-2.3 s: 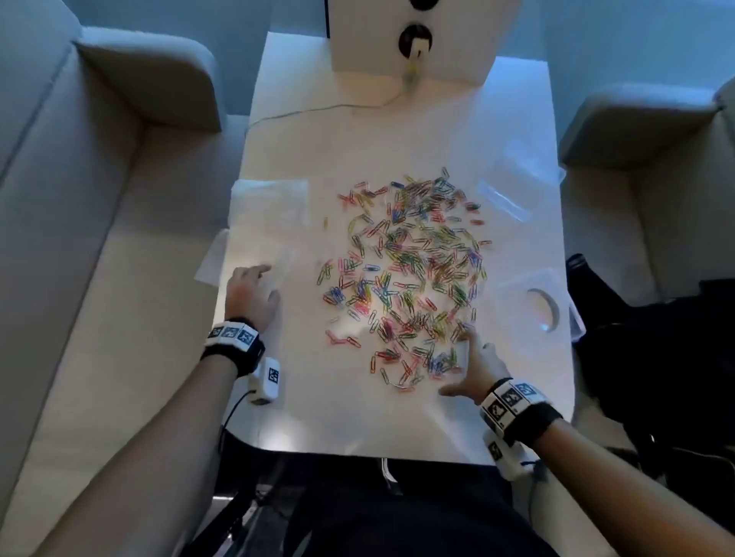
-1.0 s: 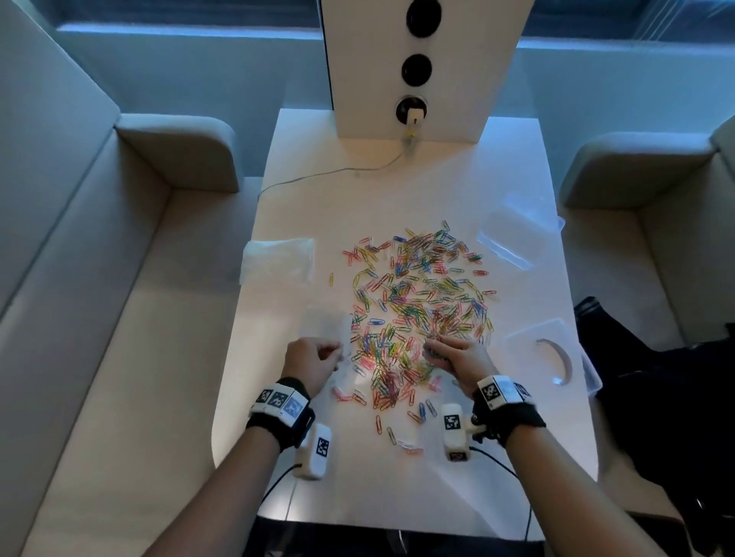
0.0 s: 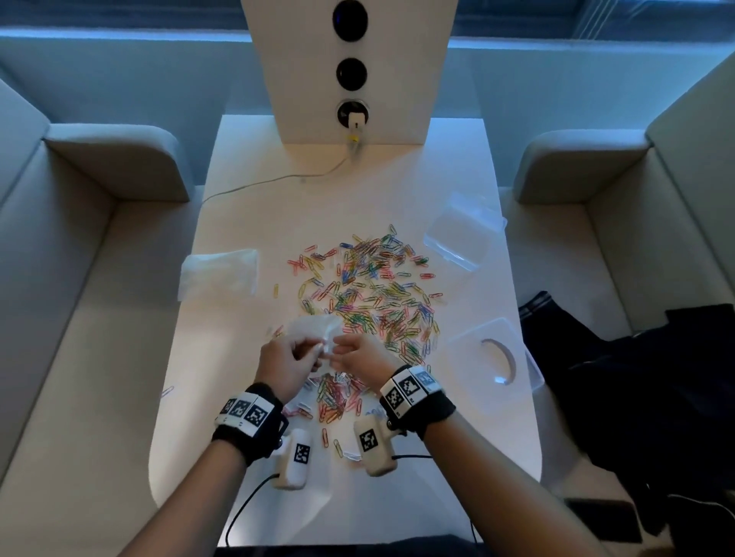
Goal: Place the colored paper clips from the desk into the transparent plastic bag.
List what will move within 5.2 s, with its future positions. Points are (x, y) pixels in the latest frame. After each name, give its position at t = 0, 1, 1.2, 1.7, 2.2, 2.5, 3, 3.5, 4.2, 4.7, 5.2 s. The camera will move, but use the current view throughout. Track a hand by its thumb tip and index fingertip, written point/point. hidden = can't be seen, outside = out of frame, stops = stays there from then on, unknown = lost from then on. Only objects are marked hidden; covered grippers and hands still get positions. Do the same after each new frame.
small transparent plastic bag: (316, 335) (206, 353) (237, 356) (272, 352) (285, 337) (288, 338) (276, 337) (200, 324) (242, 354) (277, 359) (291, 344)
left hand: (318, 349)/(324, 344) (192, 356)/(198, 348) (222, 353)/(229, 346) (266, 348)/(271, 343) (291, 348)/(296, 340) (296, 352)/(303, 346) (266, 345)/(272, 338) (178, 324)/(184, 317) (224, 349)/(231, 344) (267, 353)/(275, 348) (300, 349)/(302, 345)
right hand: (335, 360)/(335, 343) (310, 390)/(297, 357) (330, 375)/(316, 363) (340, 341)/(340, 339) (309, 333)/(303, 332) (309, 345)/(303, 348) (285, 347)/(281, 340) (280, 312)/(278, 284) (315, 415)/(290, 376) (332, 354)/(322, 356) (310, 328)/(309, 320)

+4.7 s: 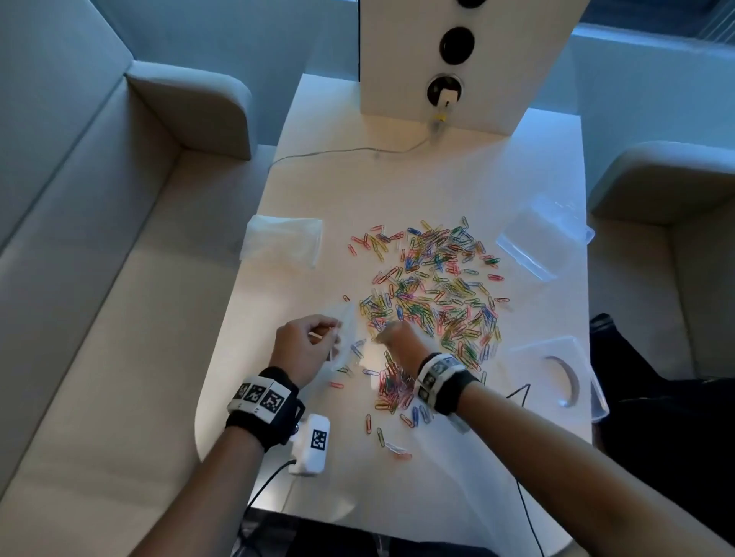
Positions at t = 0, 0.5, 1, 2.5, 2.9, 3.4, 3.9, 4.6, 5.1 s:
small transparent plastic bag: (341, 338) (357, 325) (358, 331) (337, 336) (359, 329) (375, 329) (365, 338) (355, 345) (366, 343)
left hand: (332, 330)/(340, 326) (365, 331)/(367, 328) (357, 328)/(363, 321) (328, 328)/(333, 319) (353, 332)/(359, 322) (374, 328)/(376, 319) (350, 328)/(356, 312) (341, 337)/(347, 322) (356, 336)/(360, 322)
right hand: (387, 341)/(376, 341) (379, 312)/(377, 304) (357, 333)/(351, 329) (405, 362)/(402, 371) (426, 323)/(424, 316) (377, 324)/(370, 328) (394, 360)/(383, 356) (406, 373)/(406, 363) (442, 341)/(437, 332)

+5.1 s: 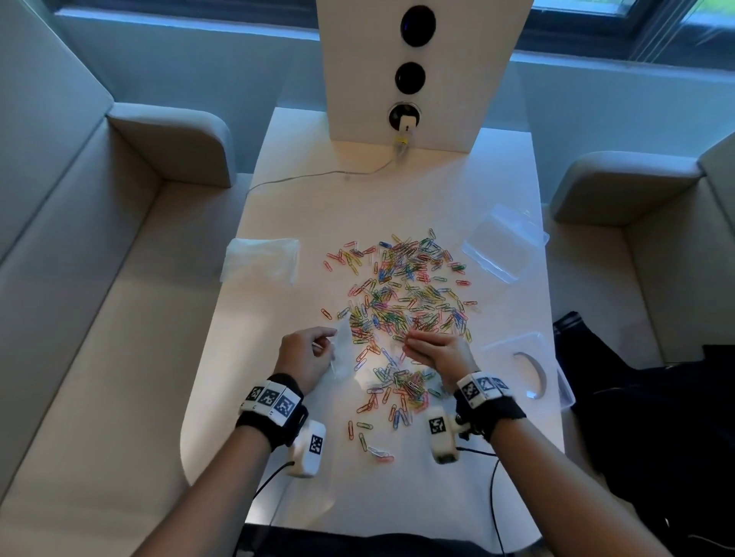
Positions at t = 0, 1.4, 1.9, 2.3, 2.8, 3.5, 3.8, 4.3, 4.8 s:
small transparent plastic bag: (341, 350) (350, 351) (326, 362) (321, 380) (338, 369) (360, 358) (363, 356) (360, 353) (341, 363)
left hand: (331, 345)/(335, 331) (341, 351)/(345, 338) (314, 345)/(318, 331) (310, 364)/(314, 351) (329, 358)/(332, 345) (352, 359)/(355, 347) (352, 361)/(359, 349) (356, 357)/(362, 344) (331, 352)/(335, 338)
right hand: (412, 344)/(408, 336) (357, 360)/(340, 357) (390, 491)/(361, 465) (388, 419)/(372, 385) (416, 404)/(414, 387) (398, 349)/(391, 343) (366, 351)/(364, 349) (359, 360)/(358, 353) (398, 421)/(426, 362)

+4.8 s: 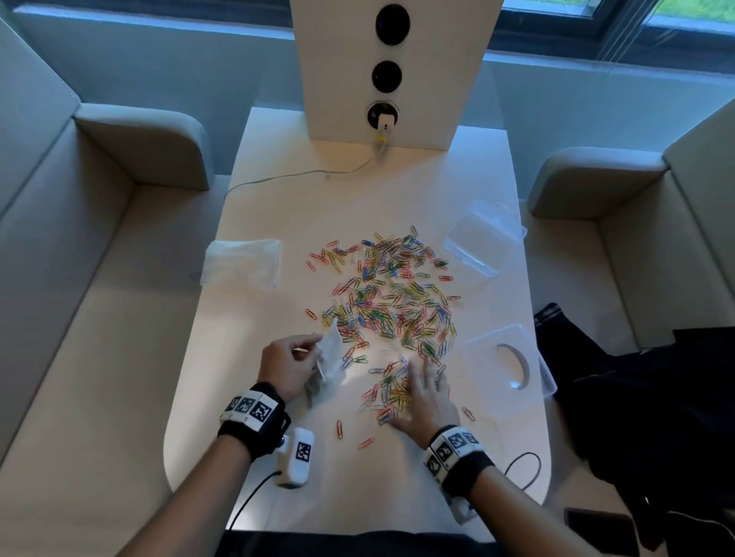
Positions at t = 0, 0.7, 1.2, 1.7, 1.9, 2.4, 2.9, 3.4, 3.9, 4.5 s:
small transparent plastic bag: (327, 362) (327, 374) (342, 374) (349, 374) (350, 375) (327, 375) (322, 381) (325, 379) (333, 378) (349, 382)
left hand: (316, 351)/(320, 337) (317, 366)/(323, 353) (333, 368)/(337, 358) (343, 368)/(348, 361) (342, 369)/(348, 360) (316, 359)/(318, 348) (311, 366)/(314, 355) (314, 366)/(318, 355) (327, 368)/(330, 358) (348, 366)/(353, 359)
right hand: (386, 418)/(412, 357) (408, 371)/(398, 380) (407, 343)/(401, 336) (351, 367)/(345, 367) (355, 376)/(342, 371) (366, 463)/(338, 453) (384, 411)/(363, 385) (418, 423)/(395, 412) (397, 387)/(390, 386) (354, 365)/(356, 358)

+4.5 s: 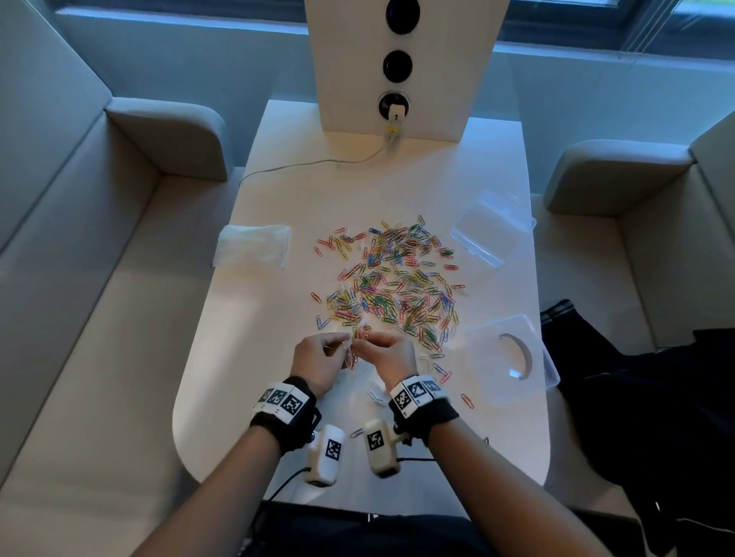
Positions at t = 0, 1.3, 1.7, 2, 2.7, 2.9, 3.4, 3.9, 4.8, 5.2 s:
small transparent plastic bag: (347, 361) (325, 359) (330, 358) (335, 357) (367, 349) (364, 352) (360, 357) (340, 354) (322, 358) (334, 354)
left hand: (346, 345)/(352, 339) (312, 343)/(315, 332) (323, 339)/(326, 329) (328, 336)/(332, 326) (358, 343)/(364, 335) (358, 342)/(363, 332) (353, 339)/(362, 329) (330, 336)/(335, 325) (312, 338)/(317, 326) (329, 335)/(334, 324)
right hand: (352, 343)/(355, 337) (375, 445)/(372, 395) (407, 408)/(415, 363) (439, 406)/(430, 394) (383, 326)/(382, 319) (369, 329)/(370, 325) (373, 346)/(356, 337) (427, 433)/(465, 382) (410, 334)/(417, 318) (417, 330)/(419, 331)

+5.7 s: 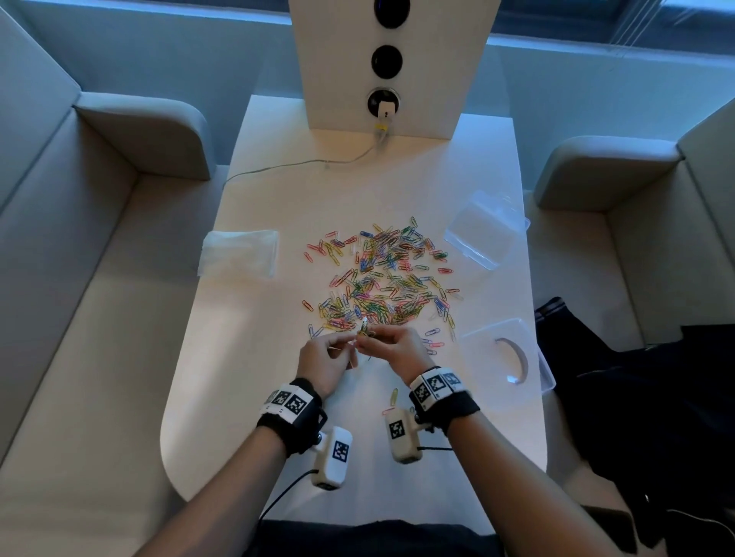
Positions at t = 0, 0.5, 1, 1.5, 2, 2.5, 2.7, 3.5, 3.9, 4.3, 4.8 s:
small transparent plastic bag: (353, 358) (349, 363) (292, 358) (288, 357) (316, 344) (297, 358) (302, 358) (295, 352) (262, 356) (273, 355) (312, 341)
left hand: (351, 347)/(358, 336) (349, 349)/(353, 336) (275, 348)/(277, 334) (279, 344)/(282, 332) (308, 343)/(313, 331) (295, 339)/(298, 328) (300, 338)/(305, 325) (286, 338)/(290, 324) (252, 348)/(256, 333) (268, 344)/(272, 329) (303, 335)/(308, 323)
right hand: (360, 339)/(359, 337) (360, 349)/(352, 343) (365, 339)/(400, 298) (380, 331)/(376, 333) (352, 318)/(349, 310) (316, 347)/(298, 357) (313, 340)/(304, 344) (308, 323)/(302, 323) (306, 351)/(299, 310) (363, 344)/(346, 330) (352, 309)/(354, 303)

